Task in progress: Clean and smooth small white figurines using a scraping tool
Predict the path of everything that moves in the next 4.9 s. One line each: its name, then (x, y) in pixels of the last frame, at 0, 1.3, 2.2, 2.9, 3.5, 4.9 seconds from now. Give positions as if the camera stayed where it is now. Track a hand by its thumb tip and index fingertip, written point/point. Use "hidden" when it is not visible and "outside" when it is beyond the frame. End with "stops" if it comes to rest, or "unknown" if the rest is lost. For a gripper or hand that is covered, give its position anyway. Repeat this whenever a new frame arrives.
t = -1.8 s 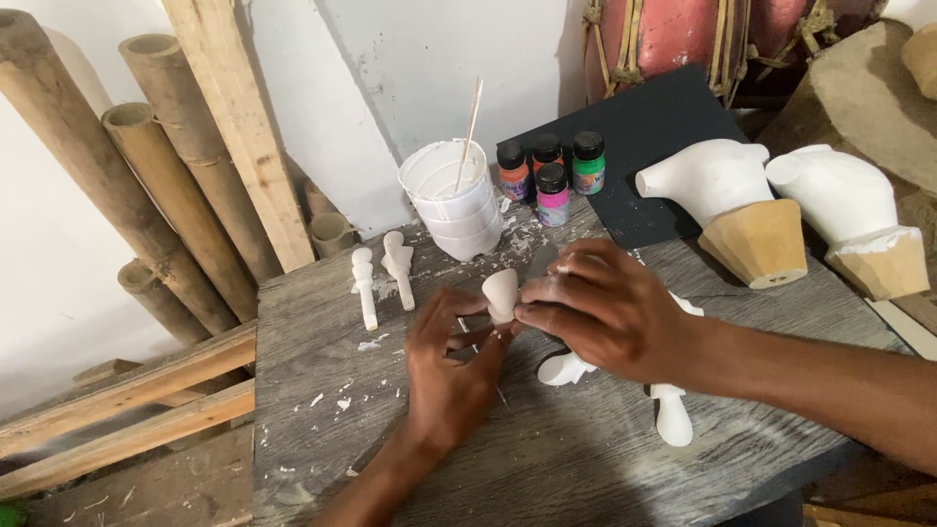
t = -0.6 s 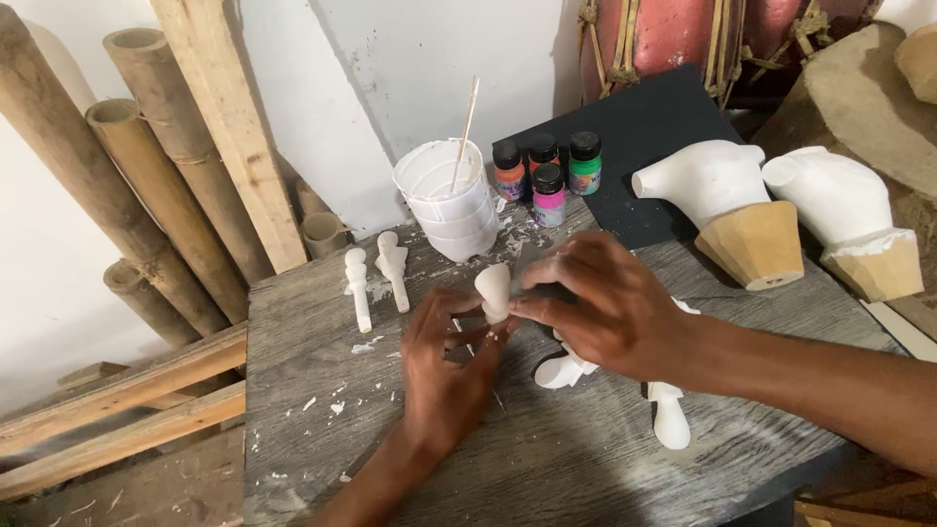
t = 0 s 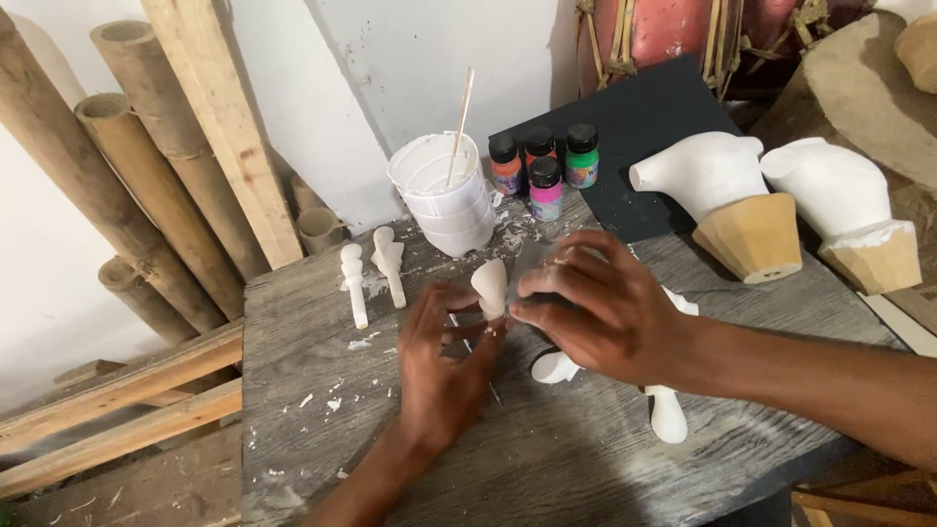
gray piece of sandpaper: (530, 268) (540, 307) (542, 263) (540, 264) (539, 256) (540, 267)
right hand: (521, 303)/(522, 310) (524, 315)/(540, 323) (519, 309)/(545, 322) (524, 295)/(555, 315) (528, 289)/(556, 308) (520, 306)/(537, 326)

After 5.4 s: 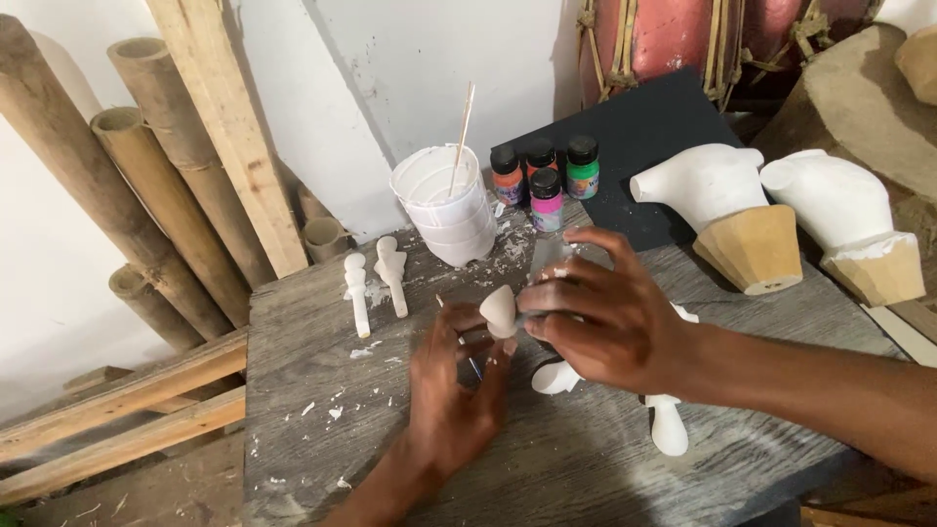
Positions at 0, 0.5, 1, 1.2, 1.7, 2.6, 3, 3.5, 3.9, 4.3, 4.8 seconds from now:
right hand: (520, 316)/(551, 336) (517, 319)/(540, 337) (518, 311)/(536, 328) (521, 309)/(541, 328) (516, 317)/(538, 336) (515, 317)/(529, 333) (507, 325)/(530, 335) (521, 307)/(541, 331) (516, 326)/(539, 343) (517, 314)/(537, 331) (518, 326)/(537, 346)

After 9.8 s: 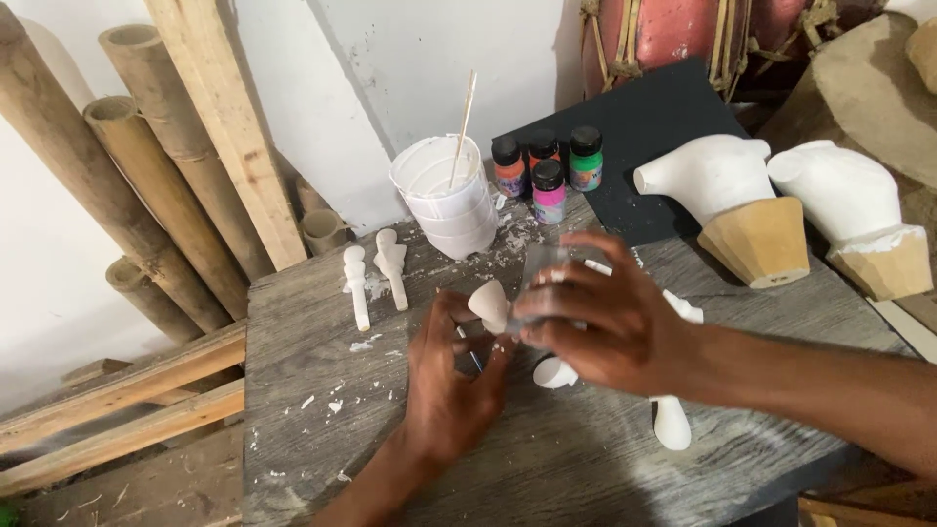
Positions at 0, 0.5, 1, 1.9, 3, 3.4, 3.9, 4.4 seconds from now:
left hand: (509, 334)/(493, 316) (511, 337)/(492, 313) (512, 337)/(487, 316) (508, 334)/(489, 315) (506, 324)/(492, 285) (510, 335)/(500, 284) (504, 323)/(505, 289) (494, 319)/(513, 292)
right hand: (509, 324)/(538, 339) (510, 327)/(538, 340) (509, 326)/(538, 344) (518, 326)/(531, 337) (518, 312)/(540, 326) (525, 300)/(536, 321) (521, 312)/(534, 324) (519, 324)/(525, 340)

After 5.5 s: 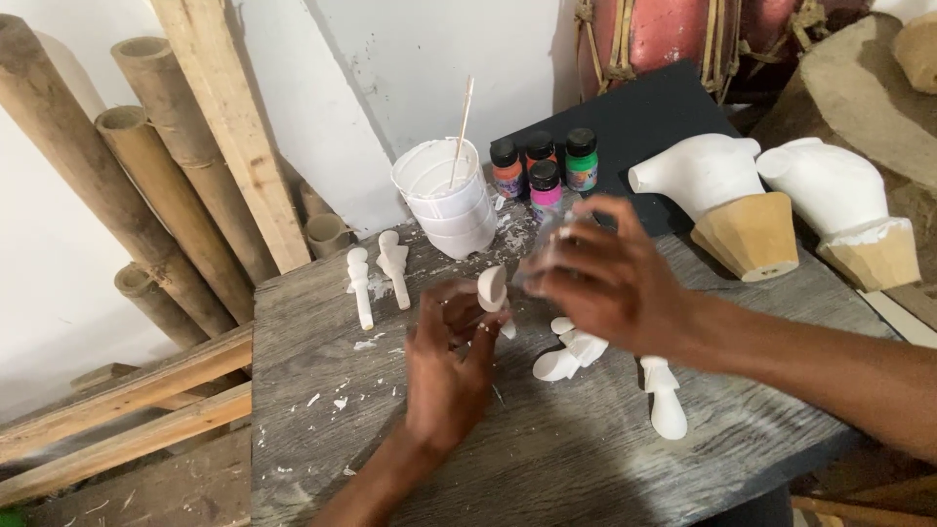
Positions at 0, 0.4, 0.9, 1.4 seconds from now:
small white figurine piece with a broad rounded end: (493, 296) (489, 289) (509, 290) (518, 304)
gray piece of sandpaper: (546, 242) (554, 228) (563, 221) hidden
left hand: (495, 315)/(479, 291) (499, 314)/(477, 296) (517, 324)/(492, 302) (527, 331)/(494, 286)
right hand: (531, 276)/(529, 287) (560, 263)/(538, 256) (579, 255)/(541, 260) (529, 299)/(511, 275)

